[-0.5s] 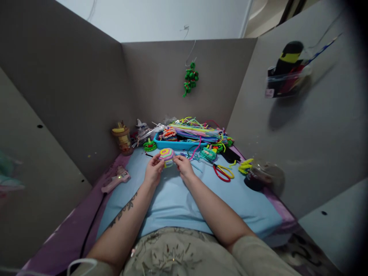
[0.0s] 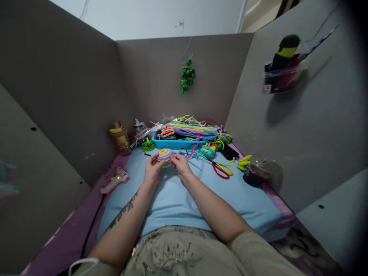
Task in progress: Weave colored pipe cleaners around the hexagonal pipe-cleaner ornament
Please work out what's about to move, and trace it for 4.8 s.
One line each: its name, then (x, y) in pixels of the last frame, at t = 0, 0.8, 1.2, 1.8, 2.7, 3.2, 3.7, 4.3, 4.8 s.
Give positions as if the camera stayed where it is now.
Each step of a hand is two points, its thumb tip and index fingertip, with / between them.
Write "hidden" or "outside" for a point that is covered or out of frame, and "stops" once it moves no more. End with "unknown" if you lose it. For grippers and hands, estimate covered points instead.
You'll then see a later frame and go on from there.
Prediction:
right hand: (170, 155)/(171, 159) (169, 161)/(164, 156) (169, 159)/(166, 157) (171, 157)/(173, 163) (169, 160)/(171, 161) (171, 159)/(174, 160) (171, 158)/(173, 160) (172, 157)/(173, 160) (168, 161)/(170, 165)

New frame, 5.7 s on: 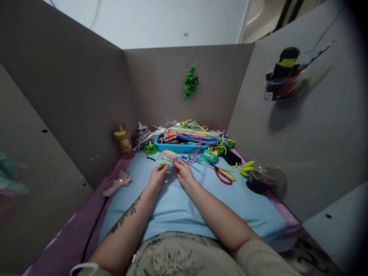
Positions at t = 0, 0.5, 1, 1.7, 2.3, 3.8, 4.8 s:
multicolored hexagonal pipe-cleaner ornament: (169, 156) (169, 153) (166, 158) (172, 162) (171, 165) stops
left hand: (170, 165)/(169, 166) (162, 161)/(159, 158) (163, 163)/(162, 157) (169, 166)/(163, 156) (167, 166)/(162, 160) (159, 165)/(158, 162) (159, 165)/(158, 163)
right hand: (174, 161)/(176, 164) (175, 161)/(174, 161) (176, 160)/(176, 157) (178, 157)/(178, 159) (189, 146)/(188, 146) (202, 136)/(201, 135) (226, 100)/(223, 99)

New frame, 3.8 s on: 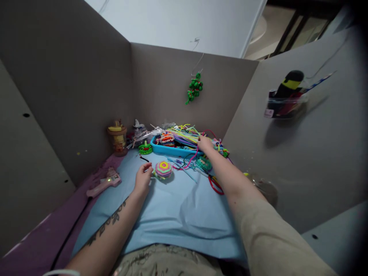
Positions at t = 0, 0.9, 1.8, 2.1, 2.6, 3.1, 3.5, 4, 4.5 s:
multicolored hexagonal pipe-cleaner ornament: (164, 169) (164, 169) (159, 162) (161, 161) (162, 163) (163, 164) (164, 164) (170, 166) (168, 168)
yellow pipe cleaner: hidden (207, 116) (195, 182) (196, 187) (197, 188) (195, 188) (195, 188) (198, 189) (197, 185)
left hand: (154, 167)/(152, 164) (153, 168)/(152, 165) (157, 167)/(150, 160) (159, 168)/(152, 157) (163, 170)/(158, 161) (164, 171)/(159, 162) (166, 172)/(160, 163) (164, 169)/(162, 162) (164, 172)/(166, 169)
right hand: (200, 143)/(199, 141) (228, 110)/(226, 109) (168, 172)/(165, 172) (169, 172)/(166, 171) (170, 171)/(166, 171) (168, 171)/(165, 172) (168, 172)/(166, 173) (178, 165)/(176, 166) (169, 172)/(166, 173)

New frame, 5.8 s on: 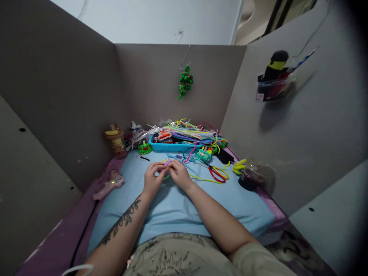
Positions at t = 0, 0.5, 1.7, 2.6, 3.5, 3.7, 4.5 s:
left hand: (166, 169)/(166, 168) (167, 170)/(166, 169) (165, 170)/(166, 161) (165, 170)/(169, 168) (168, 172)/(169, 170) (167, 172)/(169, 169) (164, 171)/(166, 162)

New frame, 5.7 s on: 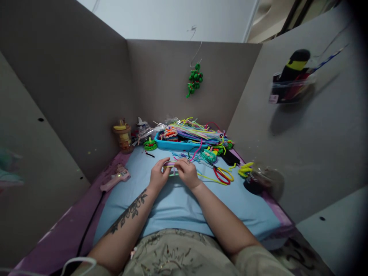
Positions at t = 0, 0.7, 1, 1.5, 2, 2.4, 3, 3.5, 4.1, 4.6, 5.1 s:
multicolored hexagonal pipe-cleaner ornament: (171, 166) (170, 166) (168, 165) (169, 161) (176, 158) (172, 159) (171, 161) (170, 161) (170, 161) (169, 159) (163, 159)
yellow pipe cleaner: (202, 176) (202, 181) (202, 179) (202, 175) (201, 175) (200, 178) (200, 177) (198, 176) (198, 176) (194, 160) (189, 152)
left hand: (168, 167)/(170, 160) (166, 166)/(169, 161) (165, 164)/(165, 157) (164, 164)/(165, 157) (167, 164)/(166, 157) (169, 162)/(166, 158) (170, 165)/(167, 157) (169, 164)/(166, 158) (169, 164)/(165, 158) (167, 162)/(163, 156) (161, 159)/(157, 154)
right hand: (178, 165)/(173, 167) (177, 165)/(175, 169) (176, 165)/(175, 167) (177, 164)/(177, 166) (182, 158)/(182, 163) (176, 162)/(176, 167) (177, 163)/(176, 160) (175, 164)/(174, 162) (175, 165)/(175, 167) (183, 161)/(180, 161) (194, 155)/(190, 155)

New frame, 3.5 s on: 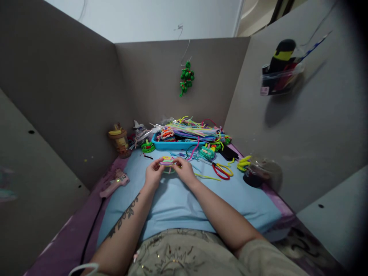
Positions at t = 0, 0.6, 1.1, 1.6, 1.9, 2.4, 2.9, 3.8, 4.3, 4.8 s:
multicolored hexagonal pipe-cleaner ornament: (167, 162) (168, 162) (167, 160) (161, 160) (164, 161) (164, 157) (168, 160) (165, 158) (158, 158) (165, 159)
yellow pipe cleaner: (197, 175) (197, 175) (192, 158) (187, 151) (183, 149) (184, 149) (180, 158) (177, 166) (167, 180) (158, 179)
left hand: (167, 165)/(164, 159) (167, 165)/(163, 159) (164, 163)/(160, 157) (158, 161)/(154, 156) (160, 162)/(156, 157) (160, 162)/(157, 156) (165, 165)/(163, 158) (169, 166)/(168, 160) (158, 160)/(155, 155) (163, 161)/(160, 157)
right hand: (173, 165)/(172, 163) (174, 166)/(173, 167) (182, 161)/(178, 161) (191, 154)/(188, 154) (185, 153)/(185, 153) (184, 154)/(187, 153) (176, 161)/(177, 160) (170, 170)/(171, 163) (170, 183)/(165, 176) (172, 164)/(171, 163)

